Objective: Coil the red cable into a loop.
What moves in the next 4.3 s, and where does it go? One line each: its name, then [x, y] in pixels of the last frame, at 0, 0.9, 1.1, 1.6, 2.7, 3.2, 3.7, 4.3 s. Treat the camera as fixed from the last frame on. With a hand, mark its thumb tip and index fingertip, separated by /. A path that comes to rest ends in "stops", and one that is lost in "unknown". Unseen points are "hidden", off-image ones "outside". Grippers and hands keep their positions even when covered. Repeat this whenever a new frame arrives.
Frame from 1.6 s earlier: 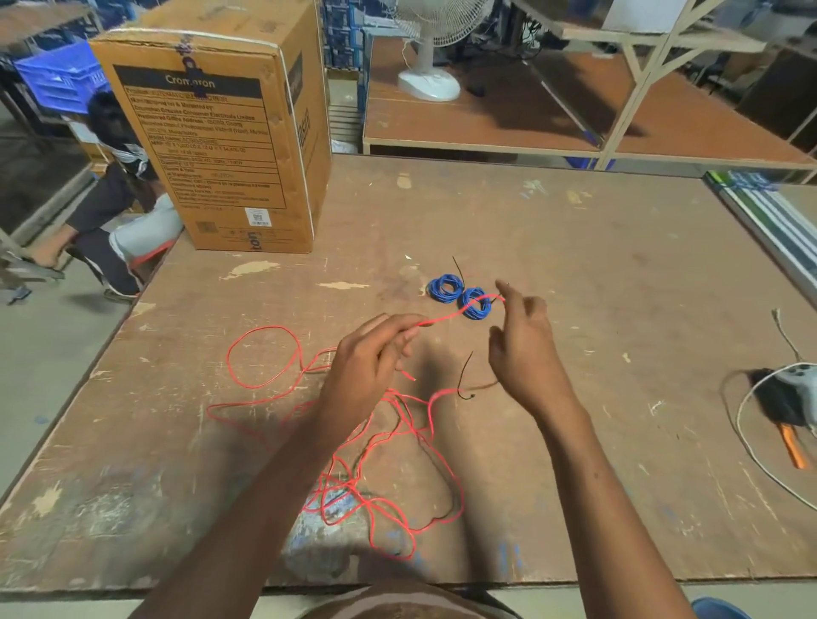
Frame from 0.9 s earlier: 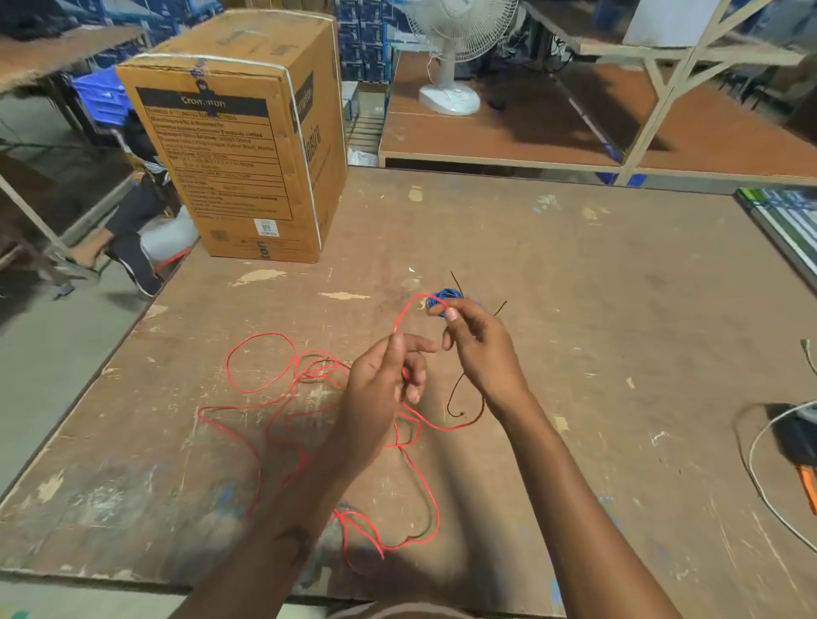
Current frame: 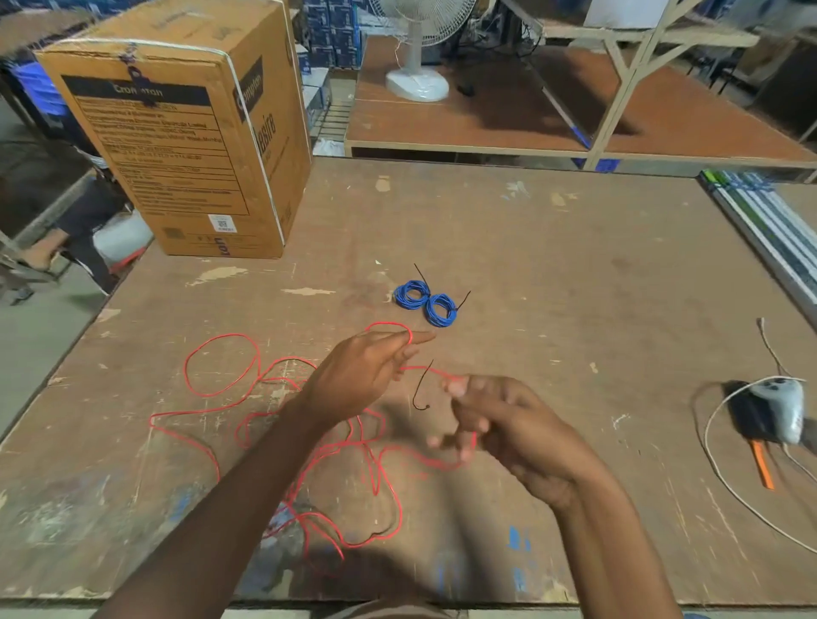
red cable: [357, 440] [354, 427] [353, 409] [357, 403] [356, 407] [362, 410] [356, 411] [374, 406]
left hand: [409, 340]/[428, 328] [413, 285]/[445, 275] [396, 272]/[415, 258] [417, 299]/[429, 342] [408, 289]/[407, 295] [422, 324]/[403, 373] [400, 274]/[417, 296] [411, 318]/[412, 369]
right hand: [444, 381]/[438, 405] [388, 381]/[371, 394] [410, 368]/[395, 368] [466, 289]/[448, 297] [412, 350]/[400, 340] [453, 278]/[445, 280] [379, 363]/[375, 378] [468, 283]/[452, 299]

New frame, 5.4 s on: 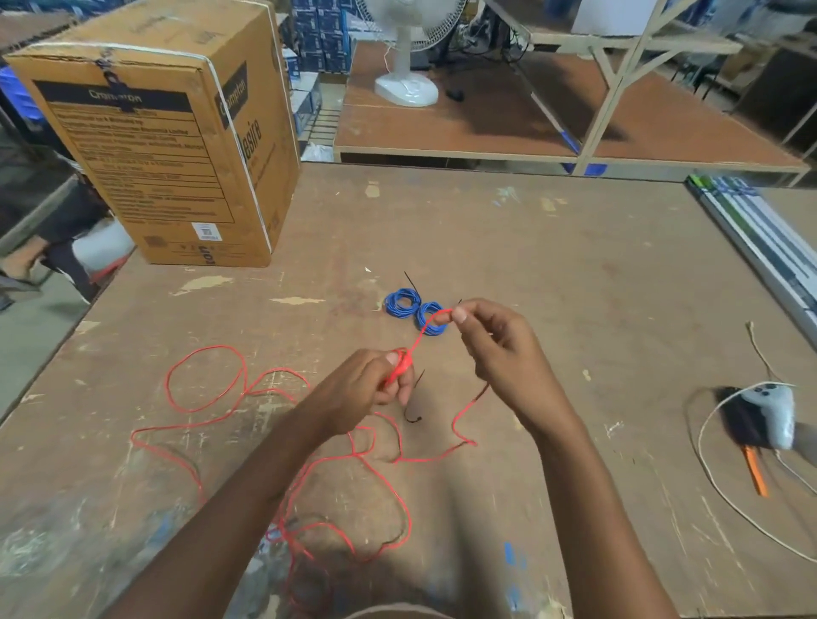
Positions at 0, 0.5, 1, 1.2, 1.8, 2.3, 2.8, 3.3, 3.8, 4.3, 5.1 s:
red cable: [364, 431] [397, 328] [367, 316] [398, 342] [426, 405] [424, 381] [392, 320] [398, 366] [423, 337] [380, 344] [388, 322]
left hand: [399, 349]/[403, 393] [389, 309]/[433, 342] [379, 321]/[393, 340] [404, 340]/[411, 370] [429, 387]/[434, 425] [427, 368]/[433, 406] [409, 320]/[422, 328] [402, 355]/[399, 394] [420, 337]/[433, 367] [385, 347]/[393, 371] [398, 338]/[418, 344]
right hand: [459, 307]/[440, 318] [396, 385]/[381, 396] [442, 354]/[423, 370] [460, 299]/[444, 315] [466, 310]/[461, 320] [437, 347]/[430, 357] [420, 413]/[411, 413] [495, 316]/[469, 313] [408, 378]/[391, 383] [454, 367]/[438, 384] [393, 428]/[379, 449]

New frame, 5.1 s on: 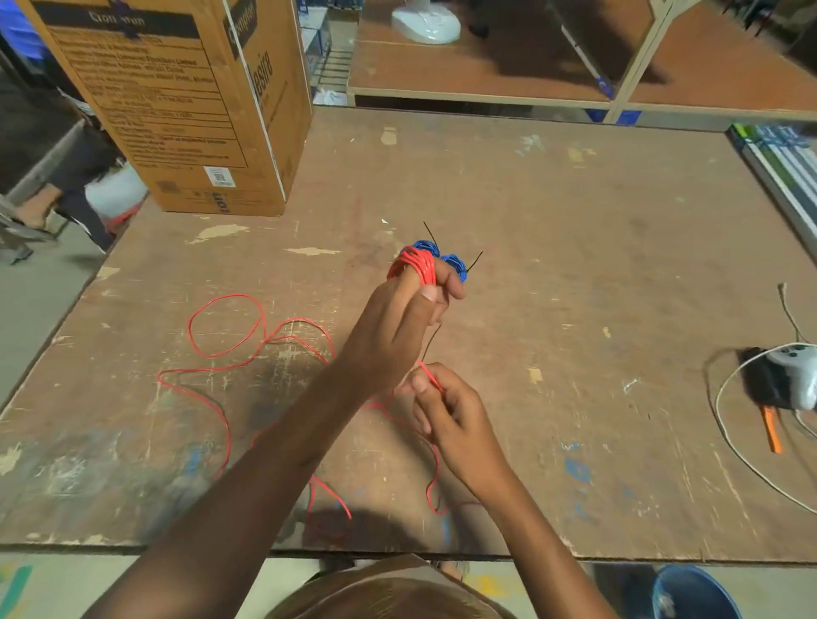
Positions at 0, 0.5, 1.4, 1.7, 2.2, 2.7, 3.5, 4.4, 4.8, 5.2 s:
red cable: [415, 264] [423, 340] [393, 271] [391, 248] [403, 251] [417, 307] [398, 269] [440, 359] [428, 289] [399, 248]
left hand: [425, 280]/[445, 288] [433, 340]/[432, 378] [368, 244]/[409, 237] [378, 222]/[414, 227] [396, 224]/[426, 243] [427, 316]/[435, 337] [398, 257]/[430, 272] [444, 327]/[459, 376] [417, 269]/[460, 287] [410, 247]/[431, 260]
right hand: [417, 372]/[404, 390] [480, 310]/[483, 319] [426, 377]/[408, 369] [472, 349]/[466, 372] [447, 359]/[437, 375] [501, 284]/[488, 303] [424, 369]/[407, 370] [494, 265]/[484, 272] [424, 341]/[418, 377] [450, 340]/[438, 351]

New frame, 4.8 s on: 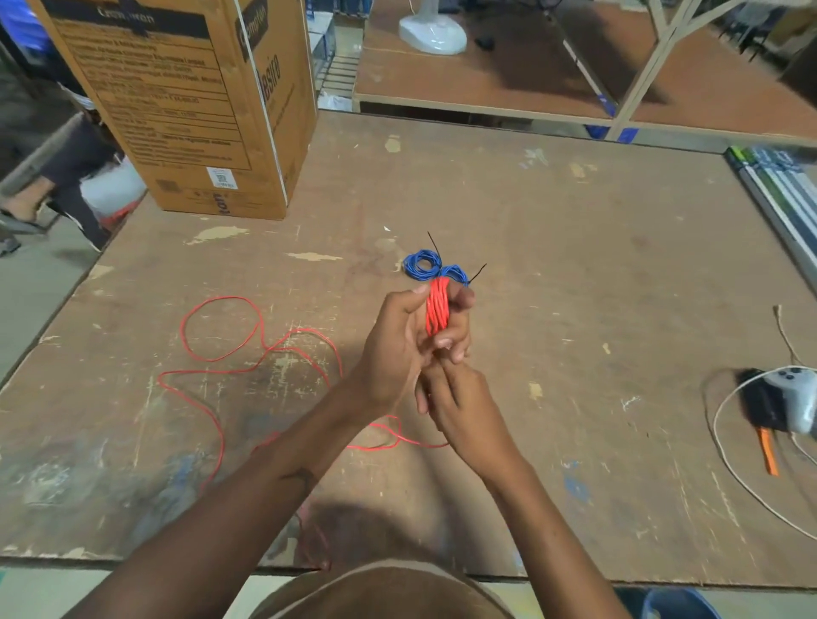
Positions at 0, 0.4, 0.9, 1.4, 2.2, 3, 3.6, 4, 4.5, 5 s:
red cable: [438, 305] [409, 261] [411, 321] [442, 339] [380, 310] [371, 333] [353, 337] [378, 395] [358, 308] [387, 383]
left hand: [430, 285]/[472, 305] [420, 261]/[439, 274] [420, 323]/[425, 355] [444, 328]/[448, 369] [393, 311]/[407, 324] [358, 319]/[387, 347] [367, 341]/[382, 352] [378, 373]/[370, 419] [357, 309]/[391, 326] [389, 367]/[391, 412]
right hand: [430, 356]/[424, 394] [458, 357]/[445, 368] [558, 285]/[530, 284] [424, 366]/[409, 367] [470, 335]/[438, 346] [389, 378]/[365, 383] [422, 352]/[403, 361] [411, 319]/[402, 327] [357, 389]/[338, 407] [435, 321]/[424, 341]

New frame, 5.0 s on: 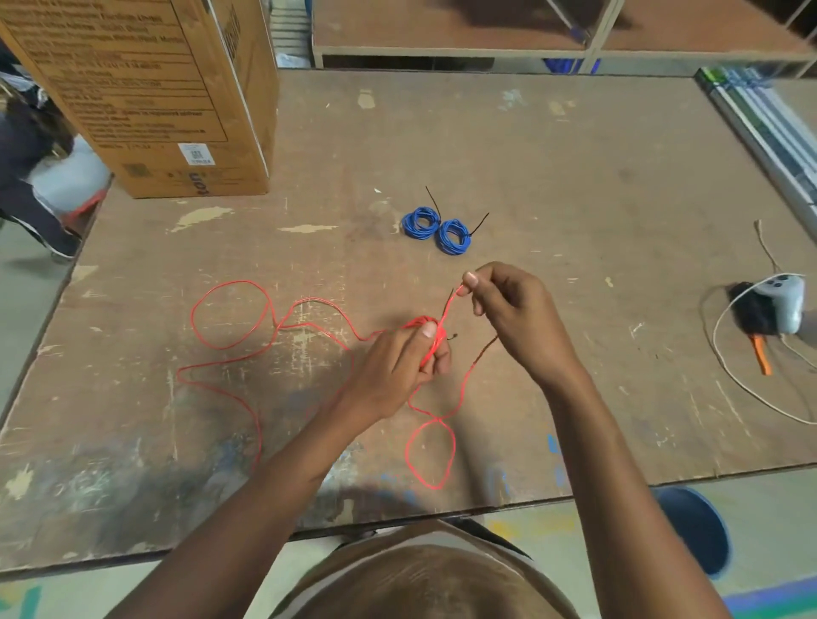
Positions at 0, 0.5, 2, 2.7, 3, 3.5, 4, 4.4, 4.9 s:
red cable: [429, 337] [445, 262] [491, 331] [500, 316] [483, 307] [507, 325] [461, 258] [420, 267] [478, 334]
left hand: [429, 321]/[436, 364] [449, 251]/[480, 270] [487, 297]/[505, 340] [489, 296]/[513, 318] [471, 281]/[498, 298] [521, 298]/[538, 339] [469, 235]/[490, 242] [420, 249]/[445, 257] [479, 302]/[494, 352]
right hand: [469, 270]/[460, 291] [445, 350]/[430, 366] [535, 251]/[528, 249] [549, 256]/[545, 255] [559, 262]/[553, 263] [497, 276]/[492, 280] [481, 317]/[471, 335] [503, 333]/[491, 339] [513, 233]/[500, 243]

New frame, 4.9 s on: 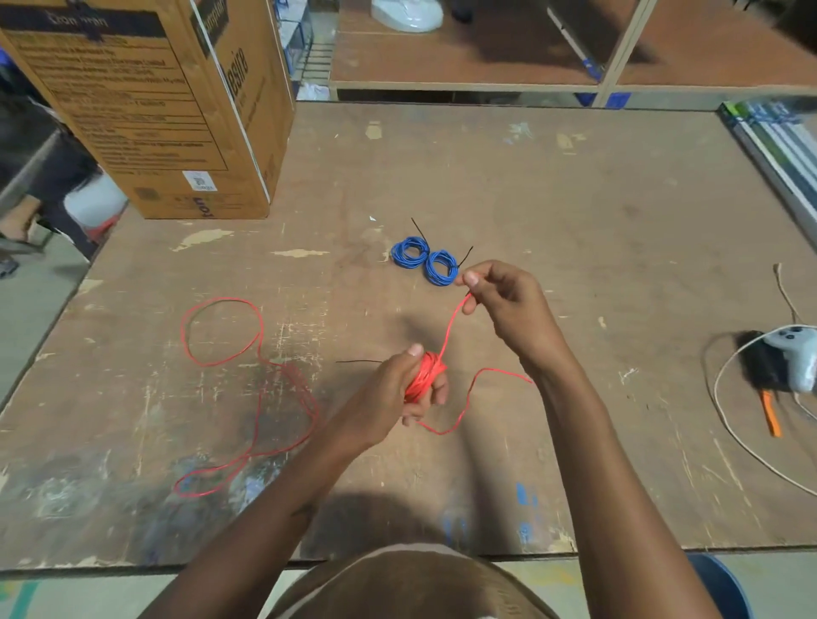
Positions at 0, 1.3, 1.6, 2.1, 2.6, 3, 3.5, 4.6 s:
red cable: [425, 375] [433, 348] [433, 329] [446, 338] [402, 284] [400, 295] [366, 283] [391, 284]
left hand: [420, 343]/[439, 395] [430, 314]/[434, 371] [424, 298]/[447, 351] [436, 309]/[453, 357] [389, 256]/[439, 276] [395, 268]/[431, 289] [371, 271]/[397, 285] [404, 282]/[422, 300]
right hand: [471, 273]/[459, 282] [468, 292]/[457, 299] [460, 313]/[443, 316] [467, 293]/[452, 298] [432, 338]/[408, 320] [451, 346]/[426, 338] [445, 349]/[425, 365] [433, 367]/[415, 384]

